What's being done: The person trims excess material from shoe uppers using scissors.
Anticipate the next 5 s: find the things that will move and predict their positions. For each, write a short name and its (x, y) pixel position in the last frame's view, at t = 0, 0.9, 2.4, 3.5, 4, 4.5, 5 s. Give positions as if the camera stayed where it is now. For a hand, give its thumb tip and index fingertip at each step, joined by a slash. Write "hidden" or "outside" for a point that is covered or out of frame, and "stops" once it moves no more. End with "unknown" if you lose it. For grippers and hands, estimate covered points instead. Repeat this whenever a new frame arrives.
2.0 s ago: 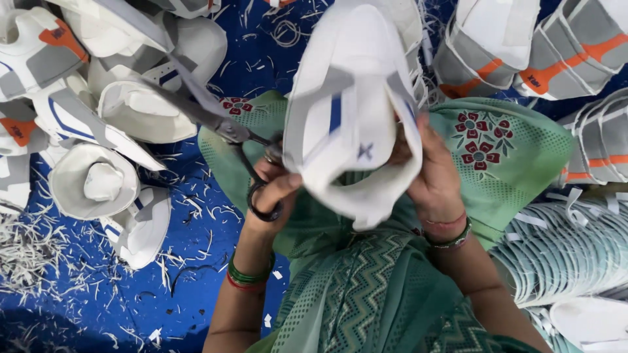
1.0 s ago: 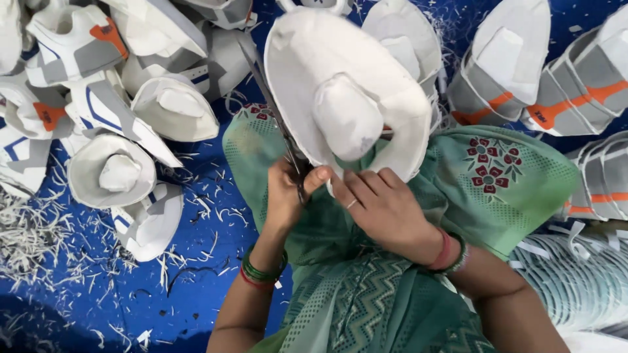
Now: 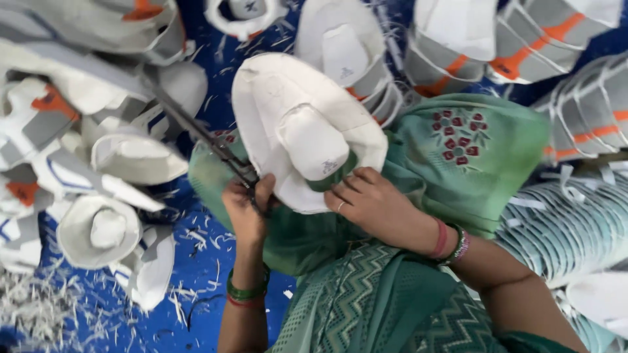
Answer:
large metal scissors: (218, 149) (228, 144) (157, 154) (189, 199) (184, 193) (191, 173) (206, 172)
white and grey shoe upper: (307, 132) outside hidden hidden hidden hidden hidden
white and grey shoe upper: (244, 15) (244, 15) (255, 120) (285, 140) (284, 140) (296, 155) (299, 102)
left hand: (270, 176)/(270, 179) (269, 171)/(274, 164) (226, 166)/(225, 143) (260, 211)/(253, 188) (261, 209)/(252, 186) (239, 198)/(256, 178) (253, 182)/(252, 174)
right hand: (347, 207)/(330, 193) outside (327, 193)/(305, 176) (339, 173)/(339, 139) (341, 171)/(340, 138) (361, 122)/(339, 114) (327, 165)/(315, 139)

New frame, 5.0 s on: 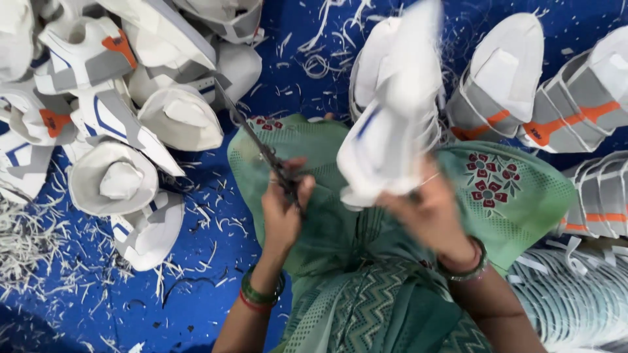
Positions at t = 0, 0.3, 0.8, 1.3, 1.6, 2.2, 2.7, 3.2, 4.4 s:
large metal scissors: (267, 155) (258, 141) (251, 136) (265, 127) (251, 124) (240, 120) (250, 136) (240, 138) (240, 166)
white and grey shoe upper: (392, 118) (342, 133) (342, 137) (415, 104) outside (625, 89) (623, 69) stops
white and grey shoe upper: hidden hidden hidden hidden outside outside outside outside (356, 148)
left hand: (309, 177)/(306, 170) (309, 174)/(304, 170) (301, 173)/(298, 168) (306, 162)/(303, 163) (290, 148)/(283, 151) (279, 143)/(279, 145) (291, 154)/(294, 154) (286, 158)/(288, 152) (310, 189)/(301, 162)
right hand: (397, 180)/(394, 154) (356, 216)/(328, 191) (380, 218)/(367, 198) (426, 194)/(421, 175) (603, 103)/(609, 89) (584, 90)/(579, 93) (517, 37)/(538, 14) outside (403, 182)/(411, 161)

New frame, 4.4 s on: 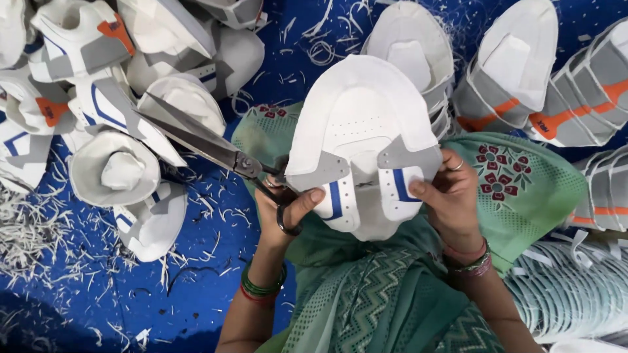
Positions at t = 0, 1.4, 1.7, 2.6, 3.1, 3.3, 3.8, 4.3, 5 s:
large metal scissors: (245, 165) (260, 148) (230, 136) (250, 111) (243, 123) (280, 141) (218, 166) (173, 176) (233, 113)
white and grey shoe upper: (363, 145) (353, 142) (337, 148) (557, 97) outside outside hidden hidden hidden
white and grey shoe upper: (169, 26) (169, 26) (169, 26) (169, 26) (169, 26) (169, 26) (169, 26) outside (347, 91)
left hand: (318, 190)/(308, 160) (318, 187)/(311, 165) (275, 163)/(291, 144) (275, 146)/(293, 142) (276, 152)/(292, 149) (306, 145)/(313, 148) (255, 169)/(262, 157) (239, 176)/(225, 163) (313, 139)/(304, 118)
right hand: (413, 184)/(421, 162) (357, 212)/(345, 193) (386, 215)/(372, 200) (539, 196)/(549, 174) outside outside (331, 81)/(332, 44) outside (433, 79)/(399, 60)

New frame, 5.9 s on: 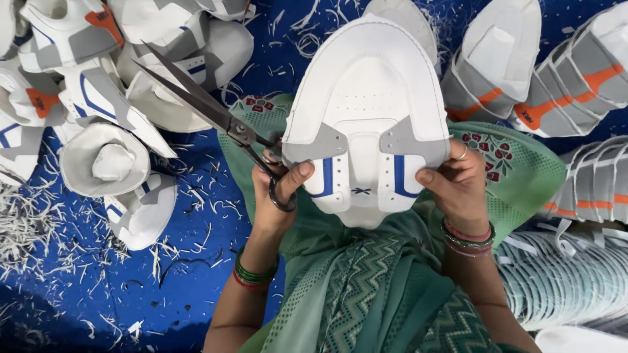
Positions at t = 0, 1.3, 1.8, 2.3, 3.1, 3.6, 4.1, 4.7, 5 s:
large metal scissors: (240, 130) (253, 135) (288, 135) (272, 121) (259, 126) (260, 150) (198, 145) (195, 148) (226, 139)
white and grey shoe upper: (365, 123) (353, 137) (433, 98) outside outside hidden hidden hidden hidden
white and grey shoe upper: hidden hidden hidden outside outside outside (270, 27) (314, 102) (324, 93)
left hand: (309, 168)/(305, 147) (283, 146)/(299, 146) (312, 157)/(321, 158) (304, 145)/(302, 147) (292, 153)/(301, 149) (298, 174)/(302, 163) (252, 156)/(251, 136) (274, 158)/(265, 136) (277, 159)/(261, 136)
right hand: (419, 173)/(420, 151) (424, 129)/(409, 119) (493, 105)/(468, 83) outside (539, 67)/(562, 46) (253, 58)/(243, 11) (320, 100)/(302, 83) (369, 143)/(365, 114) (359, 156)/(354, 131)

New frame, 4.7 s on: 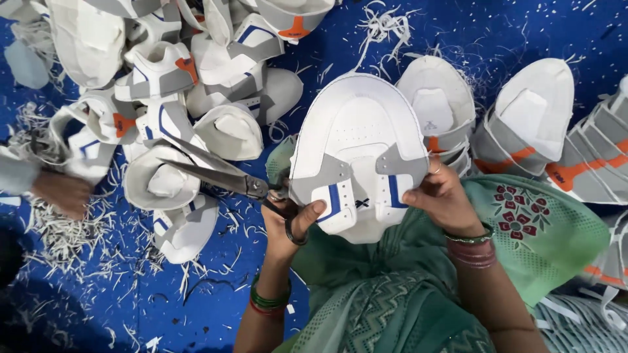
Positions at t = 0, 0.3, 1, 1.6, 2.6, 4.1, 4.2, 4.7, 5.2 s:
large metal scissors: (255, 187) (278, 180) (280, 148) (300, 140) hidden (274, 189) (265, 194) (245, 232) (233, 233)
white and grey shoe upper: (359, 157) (369, 150) (363, 189) (383, 186) outside hidden hidden hidden hidden
white and grey shoe upper: (228, 131) (228, 131) (228, 131) (228, 131) (228, 131) (228, 131) (228, 131) (228, 131) (245, 162)
left hand: (320, 202)/(313, 182) (319, 201)/(307, 180) (311, 198)/(323, 172) (324, 183)/(337, 166) unknown
right hand: (405, 196)/(403, 169) (395, 207)/(392, 184) (424, 232)/(448, 179) (412, 259)/(437, 220) outside (238, 150)/(246, 113) (231, 165)/(229, 116) (266, 175)/(237, 139) (253, 158)/(249, 136)

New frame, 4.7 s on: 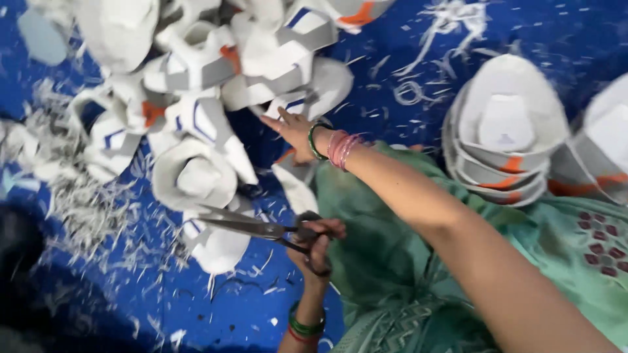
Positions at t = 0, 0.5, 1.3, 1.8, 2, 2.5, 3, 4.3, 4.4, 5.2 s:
large metal scissors: (275, 231) (263, 233) (303, 189) (316, 193) (325, 201) (331, 194) (336, 173) (349, 177) (360, 189) (392, 236)
white and grey shoe upper: (297, 181) (270, 163) (435, 223) (450, 218) (453, 217) (454, 224) (464, 214) (543, 246) (559, 229) (542, 204)
left hand: (323, 235)/(321, 227) (307, 238)/(308, 227) (361, 235)/(364, 215) (387, 236)/(369, 228) (399, 244)/(386, 228) (400, 250)/(398, 222) (385, 208)/(388, 207) (440, 215)/(412, 199) (452, 227)/(425, 209) (342, 254)/(347, 224)
right hand: (294, 164)/(265, 122) (288, 152)/(285, 128) (481, 249)/(482, 206) (498, 246)/(518, 214) (496, 240)/(510, 208) (504, 233)/(503, 205) (534, 202)/(509, 181) (502, 260)/(518, 218) (521, 263)/(603, 194) (553, 247)/(548, 188)

